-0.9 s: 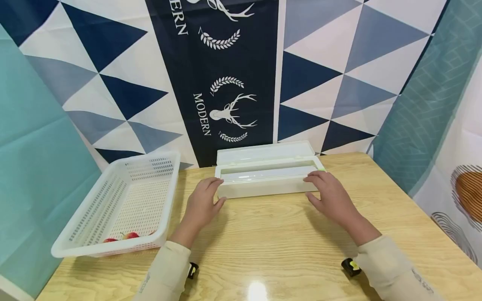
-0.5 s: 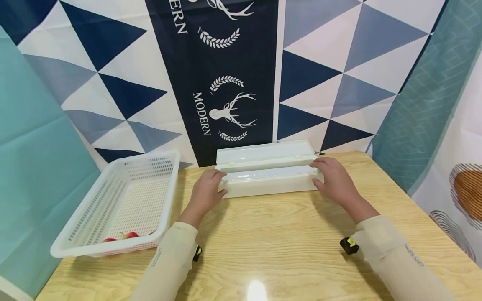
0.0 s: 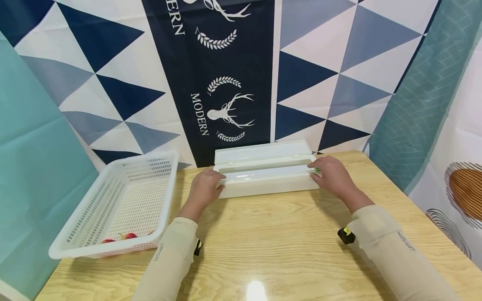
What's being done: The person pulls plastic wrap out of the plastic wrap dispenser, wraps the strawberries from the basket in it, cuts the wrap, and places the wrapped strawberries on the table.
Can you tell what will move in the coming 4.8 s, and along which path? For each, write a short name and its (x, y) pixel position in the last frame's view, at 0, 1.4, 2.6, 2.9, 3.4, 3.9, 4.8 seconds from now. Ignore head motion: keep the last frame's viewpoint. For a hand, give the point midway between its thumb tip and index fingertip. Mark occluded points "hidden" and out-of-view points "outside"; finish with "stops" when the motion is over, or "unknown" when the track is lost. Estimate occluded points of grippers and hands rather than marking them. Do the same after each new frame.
clear plastic wrap sheet: (267, 174) (265, 160) (265, 149) (265, 146) (265, 140) (264, 134) (264, 127)
left hand: (232, 182) (226, 153) (221, 134) (220, 129) (217, 120) (215, 109) (207, 96)
right hand: (319, 171) (317, 146) (321, 127) (322, 121) (324, 111) (326, 98) (333, 82)

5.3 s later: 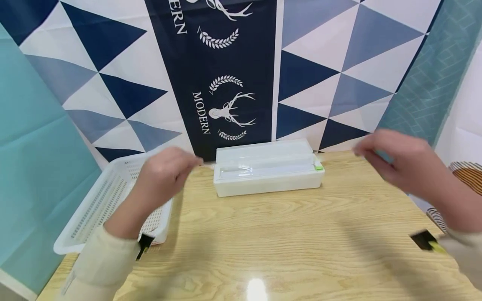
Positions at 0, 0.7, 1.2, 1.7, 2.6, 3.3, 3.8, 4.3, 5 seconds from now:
clear plastic wrap sheet: (273, 166) (276, 218) (276, 218) (277, 219) stops
red and yellow strawberry: hidden hidden hidden hidden hidden (156, 219) (155, 215) (149, 198) (236, 227)
left hand: (207, 161) (221, 271) (229, 276) (228, 279) (159, 211) (166, 230) (167, 224) (164, 200) (251, 229)
right hand: (366, 154) (358, 263) (354, 273) (355, 276) (363, 261) (366, 267) (362, 268) (352, 248) (348, 228)

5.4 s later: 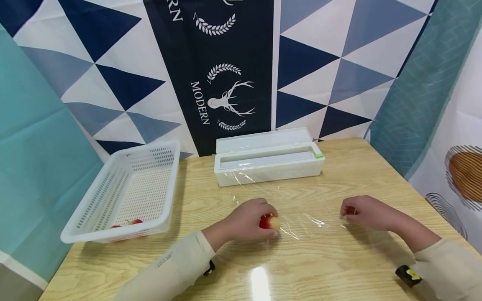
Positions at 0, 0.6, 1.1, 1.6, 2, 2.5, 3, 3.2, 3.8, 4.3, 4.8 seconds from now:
red and yellow strawberry: (270, 222) (282, 219) (293, 219) (291, 222) (289, 223) stops
left hand: (284, 226) (296, 222) (305, 224) (304, 224) (298, 224) (256, 247) (246, 245) (246, 245) (241, 233) (238, 231) (232, 229)
right hand: (350, 219) (350, 227) (349, 224) (337, 220) (324, 229) (339, 235) (353, 233) (353, 230) (349, 216) (344, 220) (351, 216)

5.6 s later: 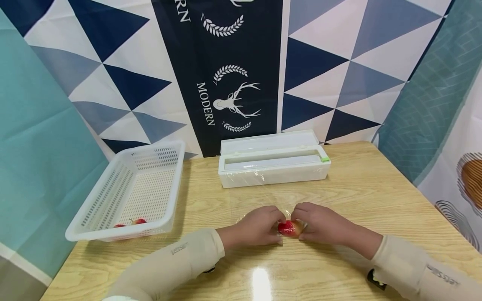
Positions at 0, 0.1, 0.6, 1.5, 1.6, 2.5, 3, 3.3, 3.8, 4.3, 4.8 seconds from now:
clear plastic wrap sheet: (282, 201) (282, 200) (283, 206) (282, 200) (282, 199) (279, 202) (277, 201) (277, 201) (276, 197) stops
red and yellow strawberry: (289, 228) (289, 228) (289, 228) (289, 227) (289, 227) (288, 227) (287, 223) (287, 223) (284, 219) (282, 214) (282, 213)
left hand: (291, 232) (293, 232) (262, 236) (284, 232) (283, 231) (275, 228) (257, 236) (257, 226) (255, 213) (252, 211) (266, 201)
right hand: (304, 231) (303, 231) (338, 229) (300, 230) (300, 230) (298, 227) (297, 224) (299, 222) (294, 215) (292, 208) (296, 197)

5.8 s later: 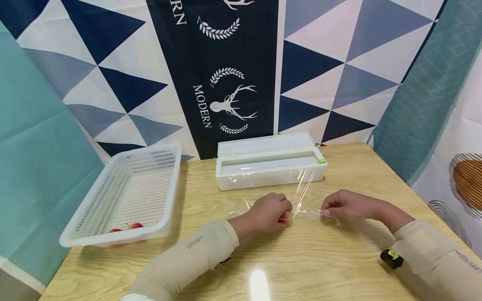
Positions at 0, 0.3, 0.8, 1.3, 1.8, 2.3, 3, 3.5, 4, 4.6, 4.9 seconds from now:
clear plastic wrap sheet: (280, 190) (280, 190) (276, 190) (271, 185) stops
red and yellow strawberry: (283, 217) (284, 217) (283, 214) (279, 208) (278, 201) (277, 195) stops
left hand: (293, 217) (293, 219) (294, 215) (291, 205) (285, 200) (282, 192) (272, 194) (240, 202) (238, 196) stops
right hand: (333, 213) (330, 211) (314, 209) (291, 212) (290, 200) (289, 192) (292, 188) (327, 187) (320, 178) (320, 189) (324, 189)

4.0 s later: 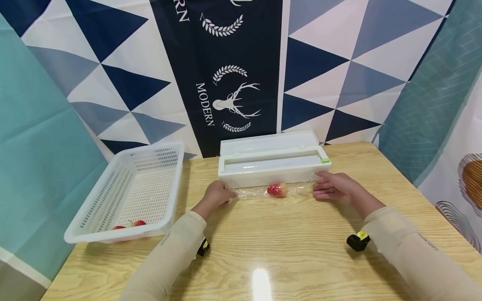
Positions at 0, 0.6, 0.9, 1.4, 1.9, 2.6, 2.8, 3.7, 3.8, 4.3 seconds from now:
clear plastic wrap sheet: (276, 185) (275, 185) (277, 186) (277, 189) (277, 188) (279, 187) (278, 187) (286, 182) stops
left hand: (240, 195) (242, 196) (241, 197) (241, 202) (243, 203) (247, 194) (273, 197) (290, 190) (289, 192) (288, 194)
right hand: (324, 178) (324, 188) (328, 189) (331, 193) (328, 193) (331, 179) (311, 187) (301, 191) (305, 190) (311, 186)

